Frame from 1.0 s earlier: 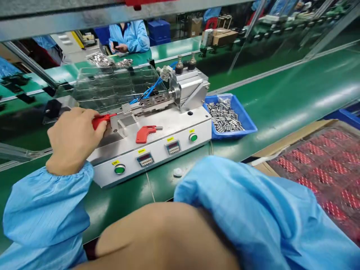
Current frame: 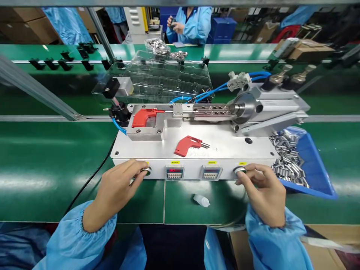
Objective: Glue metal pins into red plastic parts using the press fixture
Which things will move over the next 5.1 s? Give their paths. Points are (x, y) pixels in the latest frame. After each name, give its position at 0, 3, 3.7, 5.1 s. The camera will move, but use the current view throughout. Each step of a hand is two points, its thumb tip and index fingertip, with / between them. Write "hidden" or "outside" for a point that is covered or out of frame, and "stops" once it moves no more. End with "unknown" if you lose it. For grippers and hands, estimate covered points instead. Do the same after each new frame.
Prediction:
white glue bottle: (201, 200) (201, 200) (194, 196) (210, 206)
left hand: (144, 166)/(147, 166) (155, 207)/(147, 204) (169, 206)/(167, 195) (170, 203)/(164, 202)

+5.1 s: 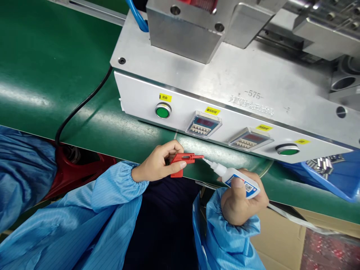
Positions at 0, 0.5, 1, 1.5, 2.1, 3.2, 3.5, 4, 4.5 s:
white glue bottle: (236, 180) (231, 177) (224, 182) (223, 181) (230, 174) (232, 172) stops
left hand: (190, 163)/(180, 158) (190, 163)/(179, 160) (189, 162)/(179, 159) (188, 162)/(179, 159) (180, 163)/(174, 156) (179, 161)/(175, 155) (183, 161)/(178, 157) (186, 158)/(180, 154) (183, 161)/(179, 157)
right hand: (235, 174)/(230, 176) (224, 180)/(226, 171) (216, 177)/(216, 175) (215, 176)/(215, 174) (225, 181)/(234, 168) (330, 146)/(333, 152) outside outside outside

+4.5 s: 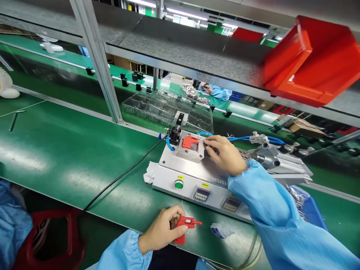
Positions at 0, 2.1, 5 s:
red plastic part: (184, 227) (196, 144) hidden
left hand: (188, 227)/(182, 224) (192, 144)/(189, 143) unknown

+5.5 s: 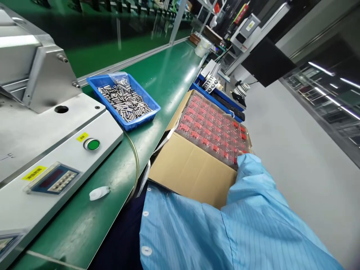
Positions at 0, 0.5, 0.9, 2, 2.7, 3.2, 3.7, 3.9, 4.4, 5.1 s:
red plastic part: hidden (225, 116) outside (27, 269) outside (41, 258) (42, 258) (42, 257) (32, 266) (43, 263)
white glue bottle: (100, 193) (100, 193) (100, 193) (91, 197) (89, 203) (87, 199) (86, 200) (87, 199) (90, 198) (91, 190)

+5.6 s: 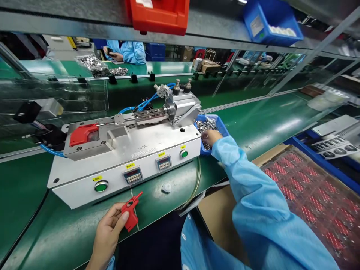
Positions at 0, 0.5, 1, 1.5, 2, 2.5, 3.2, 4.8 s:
red plastic part: (83, 134) (83, 134) (83, 134) (83, 134) (80, 126) (82, 120) (136, 142) (136, 142)
red plastic part: (130, 212) (131, 212) (124, 206) (120, 204) (114, 207) (118, 202) (98, 208) (86, 121)
small metal pin: hidden (210, 130) (166, 122) (104, 115) hidden hidden hidden hidden
left hand: (128, 209)/(129, 208) (128, 206)/(132, 207) (126, 203)/(131, 205) (123, 203)/(131, 202) (120, 204)/(128, 203) (119, 199)/(129, 189) (115, 206)/(113, 193) (82, 123)/(84, 125)
right hand: (200, 134)/(201, 136) (208, 128)/(211, 128) (163, 122)/(169, 119) (104, 113)/(103, 115) (91, 121)/(89, 120) (75, 113)/(79, 116) (147, 166)/(141, 167) (184, 167)/(184, 169)

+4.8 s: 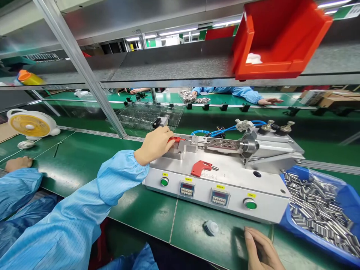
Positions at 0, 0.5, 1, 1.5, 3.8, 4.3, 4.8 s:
red plastic part: (174, 140) (168, 144) stops
left hand: (172, 139)/(171, 141) (165, 167)/(166, 166) (162, 180)/(165, 180) (191, 180)/(191, 170) unknown
right hand: (244, 229)/(242, 231) (244, 223)/(258, 206) (236, 216)/(241, 199) (227, 226)/(224, 225) unknown

